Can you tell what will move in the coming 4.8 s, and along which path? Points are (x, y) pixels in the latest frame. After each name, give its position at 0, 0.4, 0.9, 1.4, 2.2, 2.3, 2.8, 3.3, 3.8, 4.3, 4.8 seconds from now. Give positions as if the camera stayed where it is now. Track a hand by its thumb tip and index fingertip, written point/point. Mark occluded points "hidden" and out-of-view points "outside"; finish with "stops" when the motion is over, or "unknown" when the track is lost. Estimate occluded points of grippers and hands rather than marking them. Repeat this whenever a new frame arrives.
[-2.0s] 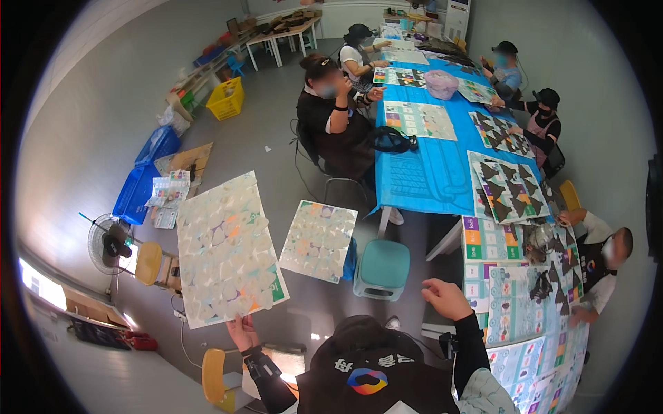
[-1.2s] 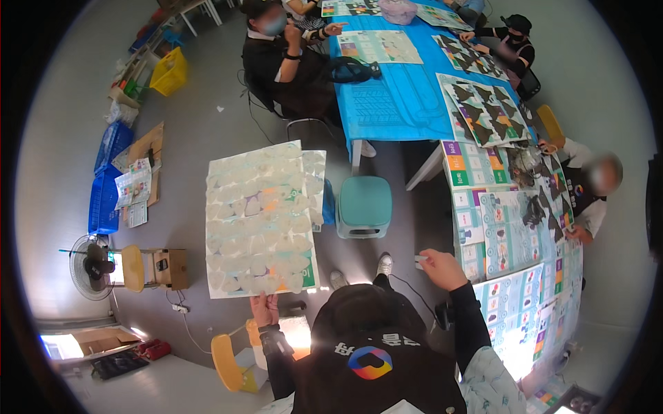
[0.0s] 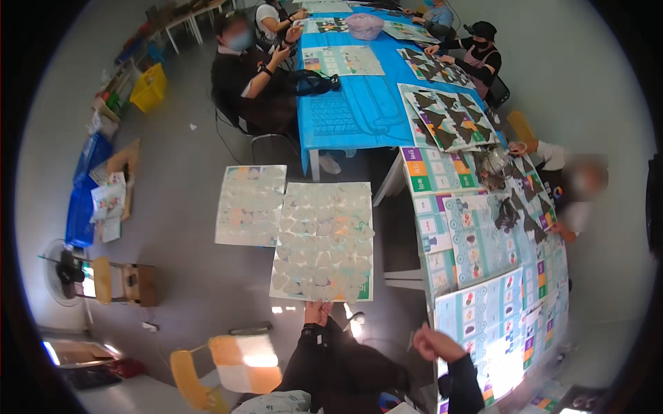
printed board covered with pale translucent pieces: (324, 241) (334, 227) (315, 229) (329, 226) stops
left hand: (320, 300)/(315, 290) (336, 279)/(332, 272) (330, 275)/(334, 278) (293, 266)/(337, 259) (320, 318)/(343, 312) (326, 328)/(337, 318) (297, 355)/(305, 349) (306, 338)/(307, 331) (338, 313)/(336, 322) (328, 298)/(328, 292) (315, 298)/(313, 294)
right hand: (428, 324)/(420, 348) (428, 346)/(424, 355) (441, 256)/(386, 240) (441, 297)/(389, 289) unknown

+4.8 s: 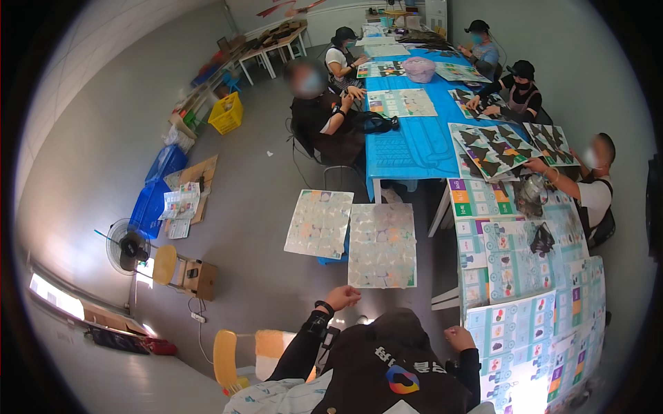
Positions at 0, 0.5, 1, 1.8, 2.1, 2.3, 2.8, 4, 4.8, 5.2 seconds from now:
left hand: (360, 298)/(359, 296) (326, 349)/(325, 347) (376, 279)/(366, 248) (332, 298)/(330, 281) (317, 346)/(318, 340) (316, 349)/(317, 343) (340, 294)/(334, 308) (343, 311)/(341, 299) (332, 336)/(330, 328) (332, 329)/(330, 324)
right hand: (447, 332)/(451, 332) (445, 342)/(450, 343) (443, 331)/(448, 331) (438, 342)/(442, 346) (425, 374)/(427, 380) (424, 373)/(426, 376) (438, 346)/(437, 354) (436, 367)/(440, 363) (444, 355)/(444, 353) (442, 364)/(442, 363)

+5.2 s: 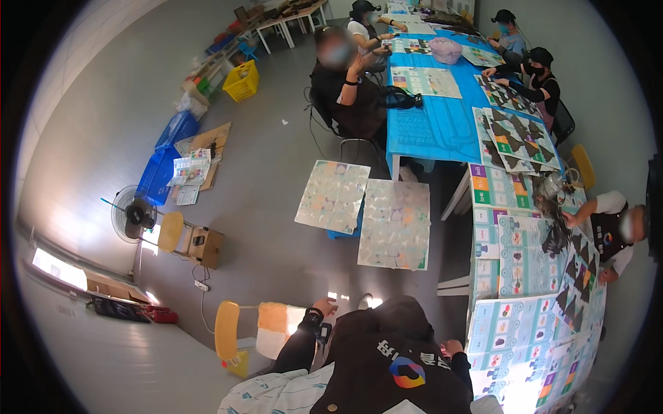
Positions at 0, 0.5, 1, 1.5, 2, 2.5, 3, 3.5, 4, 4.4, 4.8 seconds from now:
left hand: (338, 307)/(337, 301) (341, 298)/(339, 293) (350, 287)/(349, 281) (358, 244)/(384, 246) (336, 231)/(379, 224) (332, 242)/(351, 235) (379, 270)/(389, 274) (351, 221)/(391, 230) (387, 214)/(419, 225) (446, 198)/(467, 211) (451, 171)/(444, 183)
right hand: (443, 354)/(442, 353) (445, 320)/(445, 322) (448, 294)/(450, 289) (441, 275)/(457, 243) (480, 255)/(470, 216) (462, 287)/(466, 292) (427, 301)/(431, 298) (405, 269)/(427, 240) (454, 313)/(448, 298) (601, 306)/(569, 346) (514, 312)/(506, 325)

